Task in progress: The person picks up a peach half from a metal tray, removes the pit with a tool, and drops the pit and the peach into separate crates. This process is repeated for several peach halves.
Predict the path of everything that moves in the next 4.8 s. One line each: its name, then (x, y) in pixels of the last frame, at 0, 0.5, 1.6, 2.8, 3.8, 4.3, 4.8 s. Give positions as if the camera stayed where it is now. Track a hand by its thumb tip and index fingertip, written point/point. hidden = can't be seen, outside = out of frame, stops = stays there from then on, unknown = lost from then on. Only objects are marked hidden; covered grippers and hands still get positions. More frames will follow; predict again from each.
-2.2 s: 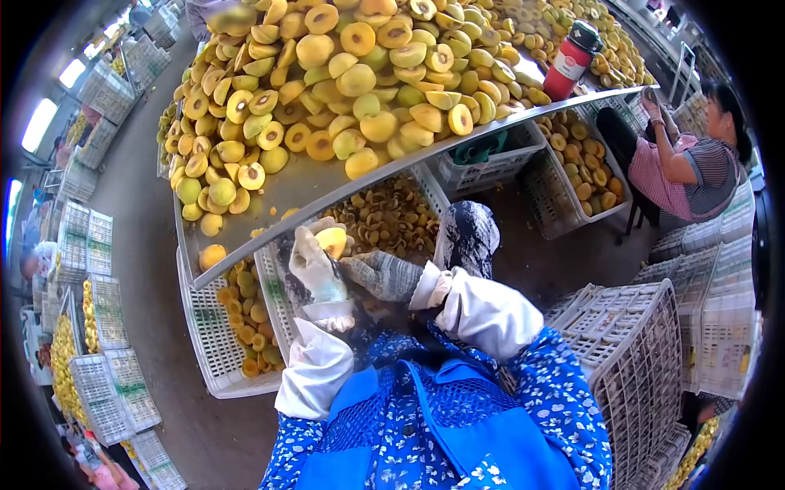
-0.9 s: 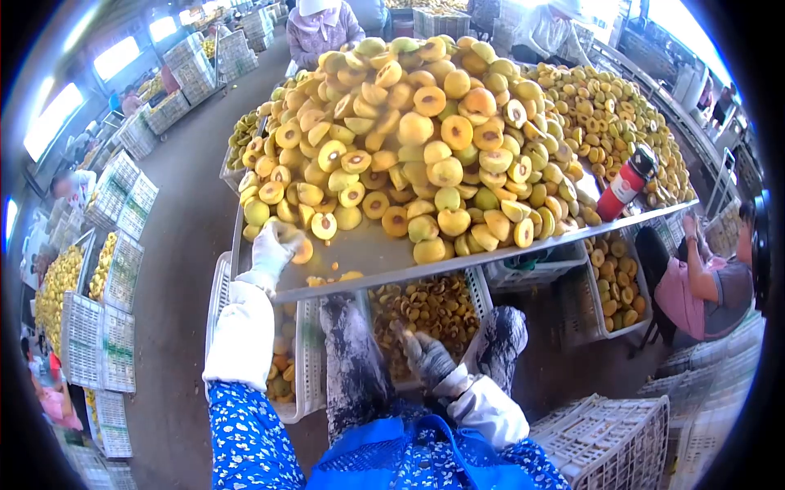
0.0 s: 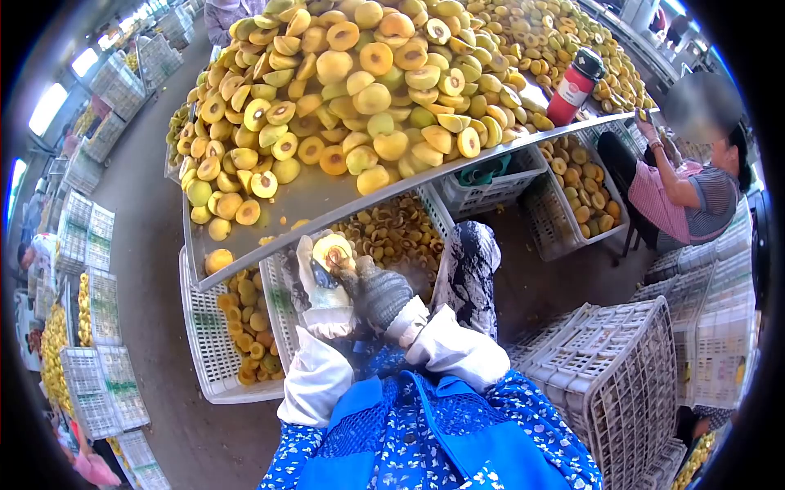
metal pitting tool: (343, 266) (347, 267) (352, 269) (365, 280) (339, 266) (352, 272) (347, 269)
yellow peach half: (331, 251) (338, 254) (349, 256) hidden hidden hidden hidden
yellow peach half: (248, 212) (248, 212) (248, 212) (250, 211) (326, 256) (339, 263) (323, 262)
left hand: (302, 242)/(328, 235) (309, 249)/(325, 240) (325, 236)/(350, 240) (252, 218)/(235, 203) (305, 248)/(324, 242) (308, 247)/(335, 250) (289, 245)/(317, 245)
right hand: (344, 279)/(363, 273) (348, 281)/(364, 277) (356, 281)/(343, 273) (365, 288)/(362, 288) (345, 284)/(346, 270) (352, 281)/(361, 282) (353, 284)/(349, 288)

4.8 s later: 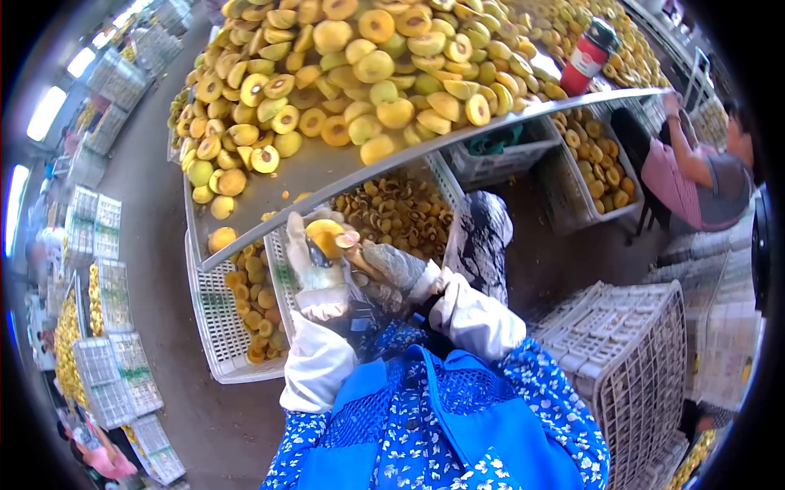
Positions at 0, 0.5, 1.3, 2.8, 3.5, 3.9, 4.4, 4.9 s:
metal pitting tool: (350, 243) (365, 267) (334, 232) (358, 253) (341, 282) (363, 243) (368, 214) (346, 201)
yellow peach half: (231, 183) (252, 194) (317, 227) (360, 240) (312, 251) hidden hidden hidden
yellow peach half: (265, 158) (265, 158) (265, 158) (265, 158) (265, 158) (265, 158) (295, 153) (333, 215)
left hand: (287, 220)/(316, 218) (233, 197)/(233, 170) (318, 229)/(303, 209) (342, 223)/(356, 220) (289, 239)/(312, 231) (245, 175)/(224, 169) (298, 158)/(289, 141) (317, 203)/(336, 200)
right hand: (355, 258)/(352, 262) (372, 264)/(373, 278) (342, 250)/(346, 241) (362, 257)/(351, 268) (336, 289)/(332, 276) (364, 235)/(360, 249) (353, 228)/(353, 214) (342, 219)/(339, 196)

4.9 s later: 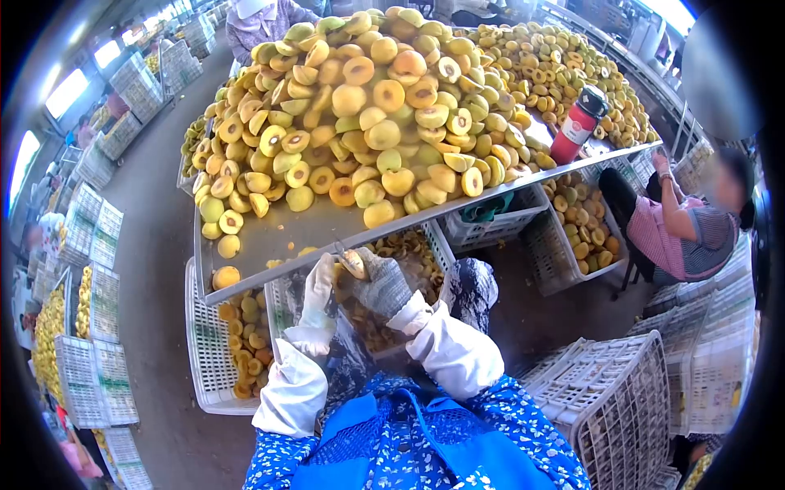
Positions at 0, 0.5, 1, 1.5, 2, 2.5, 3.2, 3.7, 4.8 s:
metal pitting tool: (351, 261) (363, 293) (353, 299) (372, 310) (383, 292) (377, 303) (361, 276) (355, 287) (360, 293)
yellow peach half: (337, 272) (328, 283) (342, 288) (366, 301) hidden hidden hidden hidden hidden
yellow peach half: hidden hidden hidden hidden hidden hidden (330, 257) (342, 276) (349, 273)
left hand: (325, 259)/(341, 259) (304, 269)/(331, 267) (320, 279)/(337, 275) (359, 286)/(369, 287) (255, 283)/(253, 278) (353, 130)/(364, 99) (302, 249)/(316, 237) (332, 270)/(326, 260) (334, 262)/(337, 260)
right hand: (346, 277)/(345, 256) (353, 309)/(357, 300) (356, 316)/(355, 302) (369, 318)/(369, 323) (374, 303)/(364, 310) (381, 310)/(374, 313) (366, 285)/(368, 287) (360, 308)/(361, 291) (352, 304)/(354, 303)

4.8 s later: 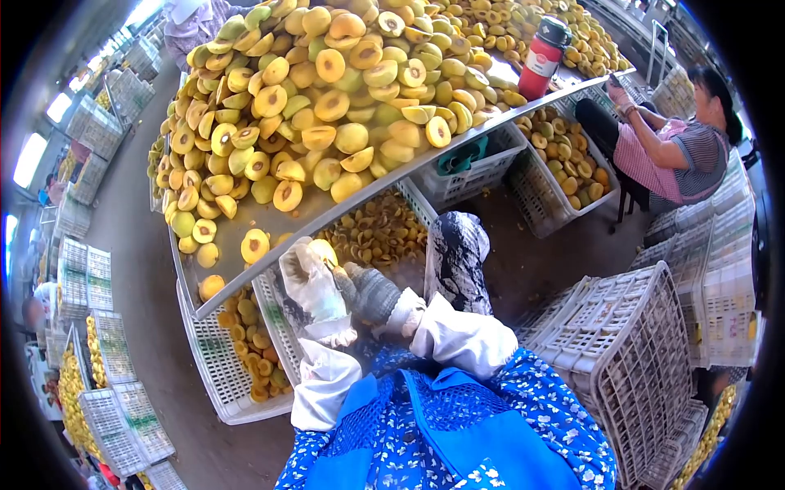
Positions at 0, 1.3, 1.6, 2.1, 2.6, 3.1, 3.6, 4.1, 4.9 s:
metal pitting tool: (340, 273) (334, 294) (333, 287) (333, 272) (333, 256) (337, 269) (330, 283) (352, 269) (359, 269)
yellow peach half: (321, 255) (262, 302) (201, 325) hidden hidden hidden hidden hidden hidden
yellow peach half: (255, 246) (255, 246) (255, 246) (255, 246) (273, 240) (317, 262) (323, 277) (252, 290) hidden
yellow peach half: (287, 195) (287, 195) (287, 195) (287, 195) (287, 195) (287, 195) (287, 195) (287, 195) (277, 216)
left hand: (304, 247)/(307, 244) (231, 300)/(242, 290) (178, 307)/(173, 310) (247, 248)/(226, 243) (262, 236)/(277, 228) (294, 259)/(310, 247) (302, 258)/(323, 255) (254, 275)/(249, 273) (265, 206)/(283, 201)
right hand: (333, 286)/(337, 284) (332, 294)/(337, 291) (347, 266)/(358, 269) (376, 247)/(379, 246) (343, 267)/(350, 267) (345, 277)/(348, 269) (335, 286)/(333, 301) (361, 270)/(354, 284) (357, 275)/(355, 278)

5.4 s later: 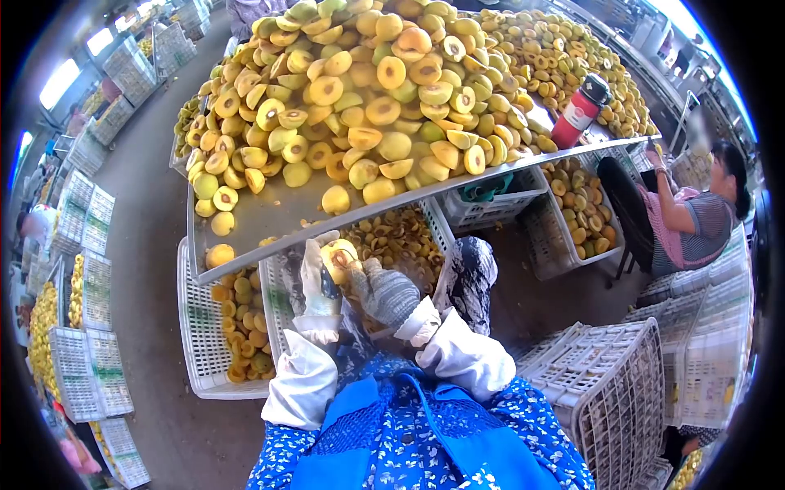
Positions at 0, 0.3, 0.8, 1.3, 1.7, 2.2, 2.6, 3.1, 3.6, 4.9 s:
metal pitting tool: (353, 268) (354, 273) (356, 275) (365, 281) (366, 287) (361, 283) (333, 277) (372, 278) (373, 252) (363, 285)
yellow peach half: (340, 258) (344, 261) (352, 266) (365, 269) (366, 278) (327, 278) (327, 274) hidden hidden hidden
yellow peach half: (336, 200) (336, 200) (336, 200) (336, 200) (336, 200) (336, 200) (336, 200) (336, 200) (316, 213) (354, 275)
left hand: (308, 242)/(334, 239) (317, 254)/(336, 249) (328, 253)/(347, 255) (355, 251)/(367, 257) (364, 268)/(368, 264) (313, 260)/(319, 257) (313, 266)/(323, 261) (312, 202)/(280, 184) (302, 203)/(317, 194) (349, 261)/(349, 257)
right hand: (354, 274)/(368, 274) (356, 279)/(368, 281) (358, 283)/(368, 287) (366, 289)/(367, 297) (374, 291)/(363, 306) (359, 297)/(354, 298) (326, 290)/(337, 279) (363, 287)/(364, 281) (380, 266)/(378, 261) (361, 299)/(375, 292)

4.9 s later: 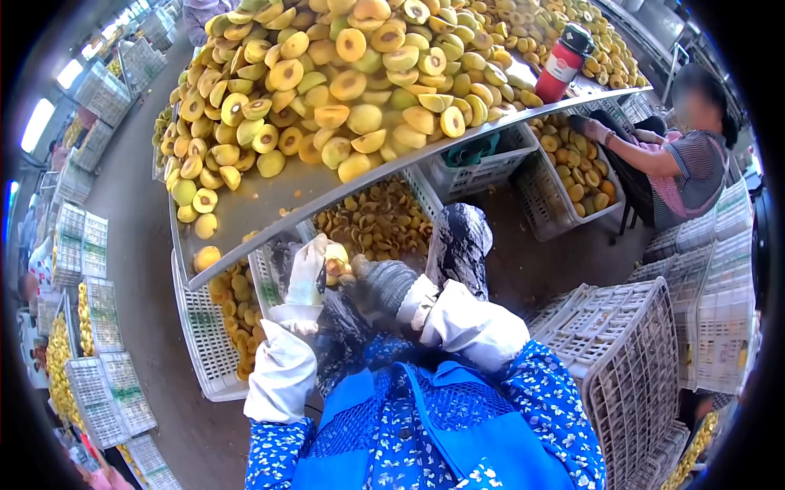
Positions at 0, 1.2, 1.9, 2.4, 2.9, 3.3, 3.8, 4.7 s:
metal pitting tool: (347, 268) (353, 285) (356, 290) (350, 286) (354, 293) (352, 279) (319, 279) (357, 264)
yellow peach half: (335, 260) (339, 281) (344, 283) (344, 274) (347, 283) (327, 285) (314, 274) hidden
greenish-yellow peach half: (271, 163) (271, 163) (271, 163) (271, 163) (271, 163) (271, 163) (271, 163) (277, 181)
left hand: (326, 247)/(327, 241) (311, 258)/(346, 265) (346, 271)/(345, 258) (322, 255)/(341, 259) (330, 257)/(353, 271) (292, 275)/(316, 261) (293, 265)/(318, 262) (282, 186)/(270, 164)
right hand: (346, 284)/(361, 274) (356, 307)/(366, 283) (361, 303)/(368, 290) (350, 284)/(344, 297) (351, 295)/(361, 318) (351, 298)/(344, 295) (317, 298)/(316, 276) (350, 280)/(356, 264)

